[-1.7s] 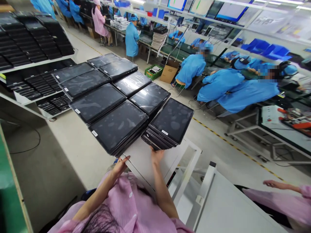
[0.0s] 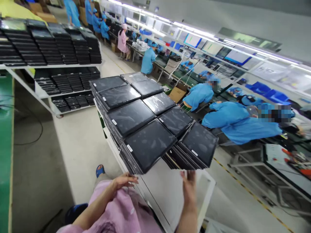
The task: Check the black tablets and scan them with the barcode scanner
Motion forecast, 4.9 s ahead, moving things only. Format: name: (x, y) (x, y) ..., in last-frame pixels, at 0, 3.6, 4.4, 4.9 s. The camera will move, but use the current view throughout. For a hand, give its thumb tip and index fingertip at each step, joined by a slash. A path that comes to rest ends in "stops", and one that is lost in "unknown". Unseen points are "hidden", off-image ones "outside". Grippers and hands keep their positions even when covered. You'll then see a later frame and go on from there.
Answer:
stack of black tablets: (196, 146) outside outside outside
right hand: (180, 169)/(190, 163) outside outside outside

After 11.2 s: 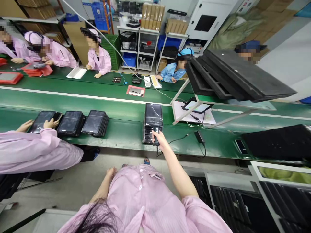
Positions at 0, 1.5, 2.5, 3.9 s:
handheld barcode scanner: (156, 135) (157, 136) (162, 136) (161, 144)
right hand: (150, 131)/(153, 131) (150, 133)/(154, 133) (156, 134)/(159, 135) (155, 144)/(159, 144)

